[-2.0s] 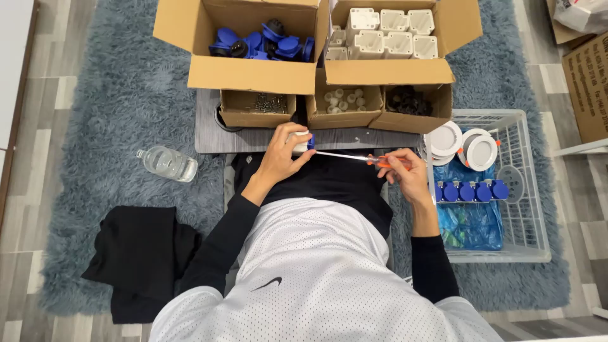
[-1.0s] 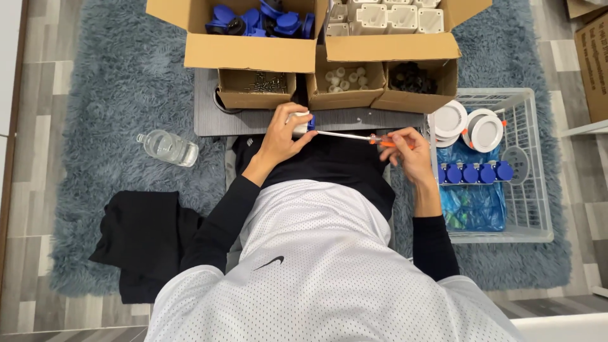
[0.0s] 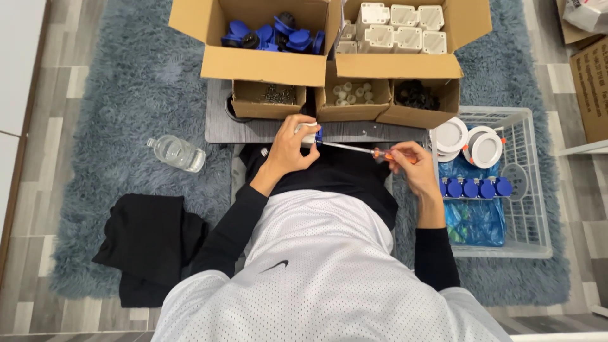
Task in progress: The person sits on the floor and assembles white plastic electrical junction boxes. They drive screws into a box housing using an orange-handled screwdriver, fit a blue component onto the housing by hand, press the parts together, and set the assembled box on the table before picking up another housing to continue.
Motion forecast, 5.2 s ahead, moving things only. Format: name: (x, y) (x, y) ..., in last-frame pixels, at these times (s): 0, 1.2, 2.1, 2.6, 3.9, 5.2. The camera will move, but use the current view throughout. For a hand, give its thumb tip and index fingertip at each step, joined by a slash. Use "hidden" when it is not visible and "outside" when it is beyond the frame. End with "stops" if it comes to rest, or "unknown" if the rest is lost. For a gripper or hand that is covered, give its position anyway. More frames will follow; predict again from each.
orange-handled screwdriver: (374, 152) (374, 151) (375, 150) (376, 151) (376, 148) (387, 146)
left hand: (315, 144)/(319, 128) (313, 147)/(316, 130) (314, 147)/(317, 130) (314, 147)/(317, 130) (314, 146)/(317, 130) (321, 129)/(320, 127)
right hand: (393, 151)/(394, 147) (391, 157)/(396, 143) (397, 145)/(396, 139) (397, 143)/(394, 139) (394, 153)/(400, 132) (411, 149)/(409, 141)

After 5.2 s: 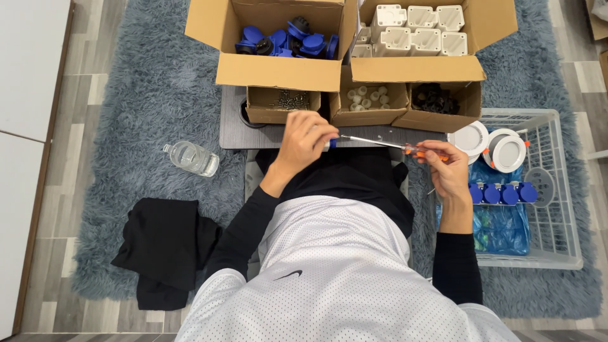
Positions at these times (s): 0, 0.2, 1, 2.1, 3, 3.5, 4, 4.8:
orange-handled screwdriver: (404, 148) (408, 146) (400, 143) (391, 152) stops
left hand: (336, 132)/(336, 130) (312, 103)/(308, 102) (329, 149)/(329, 122) (333, 147)/(329, 143) stops
right hand: (428, 151)/(427, 143) (434, 150)/(432, 143) (433, 144)/(428, 138) (419, 145)/(413, 145) (418, 148)/(409, 154) (406, 159)/(406, 151) (410, 152)/(406, 152) (403, 162)/(410, 146)

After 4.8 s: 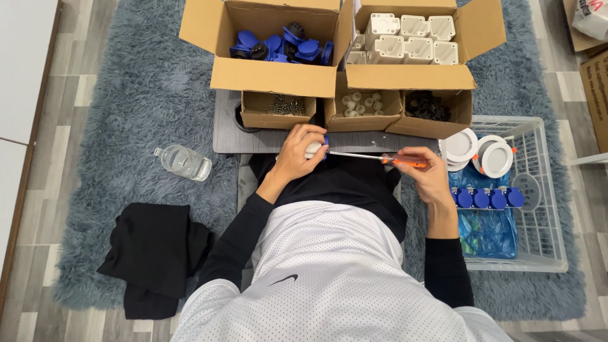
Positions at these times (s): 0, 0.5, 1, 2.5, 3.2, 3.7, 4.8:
left hand: (327, 146)/(324, 144) (327, 146)/(323, 143) (327, 145)/(323, 143) (321, 154)/(322, 143) (326, 153)/(324, 143) (334, 145)/(331, 142) (332, 155)/(331, 130)
right hand: (397, 165)/(404, 149) (401, 160)/(406, 150) (400, 160)/(403, 152) (403, 155)/(400, 151) (410, 158)/(408, 153) (418, 156)/(415, 152) (420, 151)/(416, 146)

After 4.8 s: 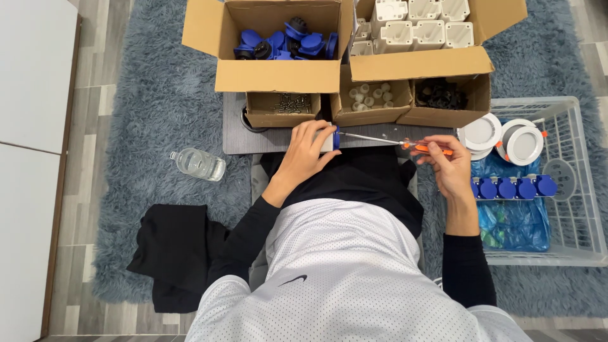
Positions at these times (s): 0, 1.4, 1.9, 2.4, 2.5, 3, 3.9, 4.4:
orange-handled screwdriver: (402, 143) (394, 153) (395, 155) (393, 157) (393, 157) (397, 157) (407, 154) (407, 148)
left hand: (338, 151)/(335, 126) (332, 149)/(334, 143) (330, 151)/(335, 143) (328, 151)/(333, 144) (328, 152)/(333, 145) (331, 151)/(334, 145) (331, 139)/(331, 138) (316, 133)/(315, 124)
right hand: (432, 142)/(428, 137) (409, 161)/(416, 151) (414, 157)/(419, 144) (413, 158)/(415, 146) (411, 161)/(416, 146) (416, 151)/(417, 147) (433, 151)/(429, 148) (432, 150)/(430, 145)

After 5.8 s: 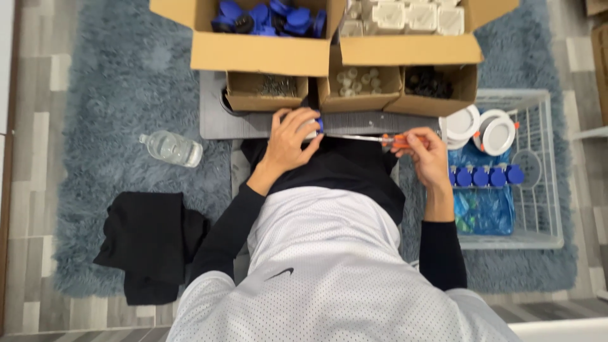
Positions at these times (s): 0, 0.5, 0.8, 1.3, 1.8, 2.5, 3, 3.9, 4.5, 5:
orange-handled screwdriver: (383, 140) (381, 139) (378, 143) (379, 145) (379, 142) (386, 140) (389, 140) (349, 159) (349, 162) (355, 163)
blue socket component with black back: (320, 126) (320, 124) (320, 125) (321, 126) (320, 125) (322, 125) (319, 119) (323, 124) (318, 125) (333, 158)
left hand: (323, 135)/(321, 127) (321, 134)/(321, 129) (321, 135)/(321, 131) (318, 138)/(322, 132) (315, 138)/(318, 132) (321, 135)/(319, 132) (327, 131)/(328, 127) (319, 151)/(331, 122) (317, 141)/(330, 121) (338, 176)/(343, 158)
right hand: (412, 136)/(408, 133) (399, 145)/(401, 136) (405, 134)/(395, 131) (406, 134)/(395, 133) (403, 134)/(394, 134) (407, 143)/(406, 137) (413, 143)/(411, 136) (361, 169)/(359, 157) (357, 174)/(356, 162) (353, 150)/(347, 142)

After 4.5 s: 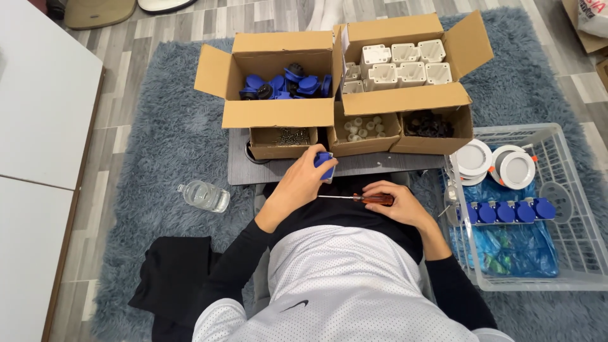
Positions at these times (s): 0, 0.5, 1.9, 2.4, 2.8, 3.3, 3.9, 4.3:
orange-handled screwdriver: (358, 198) (359, 196) (352, 196) (360, 203) (357, 201) (359, 196) (348, 210) (345, 213)
blue socket component with black back: (325, 165) (339, 192) (291, 165) (290, 179) (287, 178) stops
left hand: (326, 180)/(335, 161) (345, 209)/(347, 192) (274, 162)/(285, 150) (290, 173)/(299, 170) (298, 173)/(297, 173) (300, 169)/(299, 177) stops
right hand: (367, 209)/(365, 197) (357, 185)/(351, 178) (358, 205)/(357, 196) (369, 214)/(363, 199) (366, 211)/(362, 196) (367, 205)/(362, 191) (357, 212)/(345, 219) (354, 214)/(342, 223)

